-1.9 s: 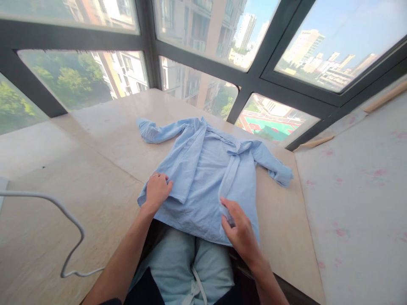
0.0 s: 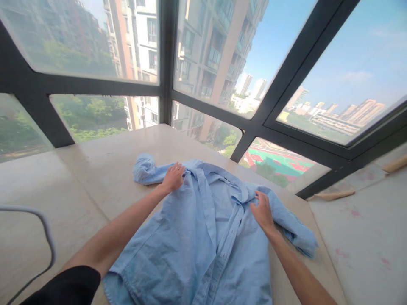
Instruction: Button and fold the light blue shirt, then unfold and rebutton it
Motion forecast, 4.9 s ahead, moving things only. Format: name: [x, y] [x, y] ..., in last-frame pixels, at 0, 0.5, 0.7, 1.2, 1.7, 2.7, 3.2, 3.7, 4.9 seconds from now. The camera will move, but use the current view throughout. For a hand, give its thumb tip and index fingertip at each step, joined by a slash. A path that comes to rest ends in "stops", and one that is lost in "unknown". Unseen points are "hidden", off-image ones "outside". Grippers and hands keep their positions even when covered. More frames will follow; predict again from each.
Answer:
light blue shirt: [211, 233] [214, 232] [214, 232] [211, 232] [211, 234] [212, 231] [212, 229] [211, 223] [211, 224]
left hand: [180, 175]/[185, 169] [179, 167]/[170, 165] [167, 161]/[160, 160] [195, 170]/[192, 169] [191, 161]/[193, 162] [203, 173]/[201, 173] [216, 161]/[215, 160] [192, 161]/[190, 163] [178, 161]/[177, 156]
right hand: [253, 203]/[254, 191] [267, 195]/[265, 197] [271, 192]/[269, 194] [249, 197]/[240, 188] [248, 194]/[242, 188] [248, 180]/[245, 182] [249, 185]/[248, 178] [226, 171]/[221, 157] [227, 170]/[227, 165]

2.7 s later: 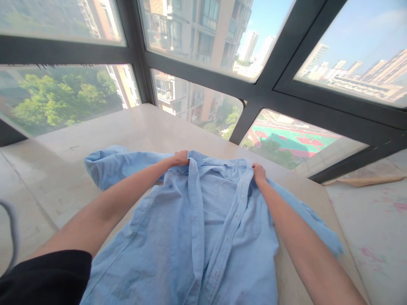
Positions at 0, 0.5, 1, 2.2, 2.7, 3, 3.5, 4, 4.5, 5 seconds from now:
light blue shirt: [207, 229] [206, 229] [204, 223] [203, 226] [203, 242] [203, 246] [202, 246] [201, 248] [197, 249] [197, 251]
left hand: [193, 163]/[192, 163] [209, 147]/[208, 146] [178, 149]/[177, 151] [158, 152]/[157, 144] [204, 206]/[204, 196] [203, 238]/[199, 215] [197, 286]/[193, 248] outside/[162, 281] outside outside
right hand: [250, 167]/[247, 169] [252, 174]/[250, 166] [221, 159]/[215, 142] [223, 157]/[223, 150] [235, 209]/[234, 200] [241, 234]/[240, 223] [229, 221]/[234, 216] [214, 245]/[227, 216] [216, 224]/[220, 203] [213, 297]/[215, 277]

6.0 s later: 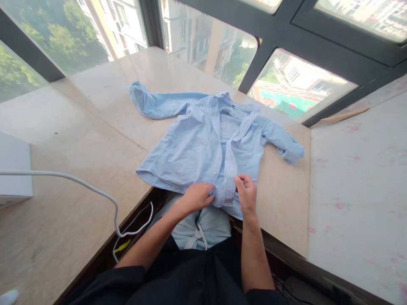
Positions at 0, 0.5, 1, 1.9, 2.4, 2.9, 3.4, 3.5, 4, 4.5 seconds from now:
left hand: [212, 196]/[214, 193] [183, 166]/[181, 158] [157, 177]/[161, 161] [134, 166]/[137, 153] [200, 175]/[207, 170] [201, 176]/[208, 174] stops
right hand: [236, 177]/[236, 181] [206, 184]/[205, 179] [240, 190]/[243, 181] [236, 195]/[238, 186] [226, 179]/[222, 170] [213, 172]/[207, 173] [206, 173]/[204, 178] [205, 174]/[204, 177] [210, 177]/[206, 178] [209, 177]/[206, 179]

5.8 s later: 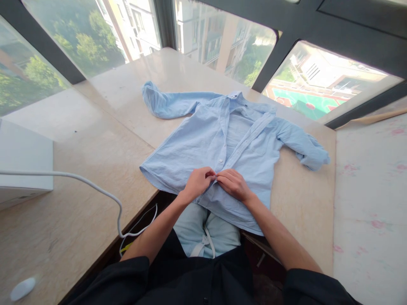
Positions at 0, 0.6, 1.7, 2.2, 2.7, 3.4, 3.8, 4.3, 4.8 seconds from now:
left hand: [214, 177]/[216, 178] [218, 186]/[217, 176] [212, 180]/[213, 173] [212, 182]/[214, 185] [212, 181]/[213, 183] [212, 179]/[212, 181] [212, 178]/[210, 181] [212, 176]/[211, 171] [210, 178]/[211, 176]
right hand: [219, 181]/[215, 182] [217, 180]/[216, 182] [219, 176]/[215, 177] [220, 178]/[216, 178] [220, 178]/[215, 173] [218, 182]/[216, 182] [216, 177]/[215, 181] [213, 179]/[217, 182] [214, 180]/[216, 186]

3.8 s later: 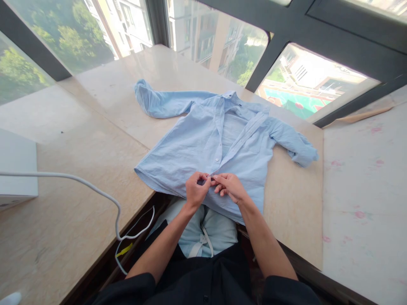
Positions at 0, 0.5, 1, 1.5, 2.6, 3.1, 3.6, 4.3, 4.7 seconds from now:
left hand: [209, 178]/[207, 181] [209, 176]/[208, 171] [207, 178]/[208, 175] [191, 171]/[190, 160] [203, 163]/[206, 157] [217, 162]/[219, 162] [212, 161]/[215, 163] [215, 161]/[216, 162] [216, 161]/[217, 161]
right hand: [213, 177]/[212, 180] [210, 179]/[213, 181] [211, 179]/[213, 185] [231, 193]/[233, 178] [235, 175]/[234, 165] [224, 162]/[218, 161] [219, 161]/[218, 164] [223, 163]/[218, 165] [230, 168]/[225, 173]

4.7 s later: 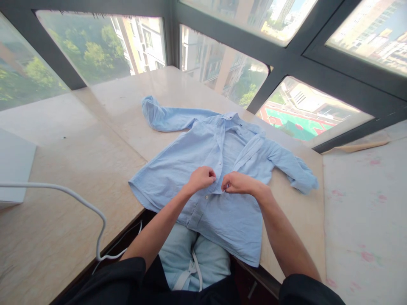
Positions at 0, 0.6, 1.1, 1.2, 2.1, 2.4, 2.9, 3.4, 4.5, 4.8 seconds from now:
right hand: [227, 188]/[222, 193] [219, 183]/[215, 183] [219, 183]/[215, 184] [220, 184]/[215, 184] [218, 184]/[214, 183] [218, 184]/[215, 183] [218, 184]/[215, 184] [219, 182]/[214, 181] [222, 180]/[221, 180] [216, 182]/[215, 182]

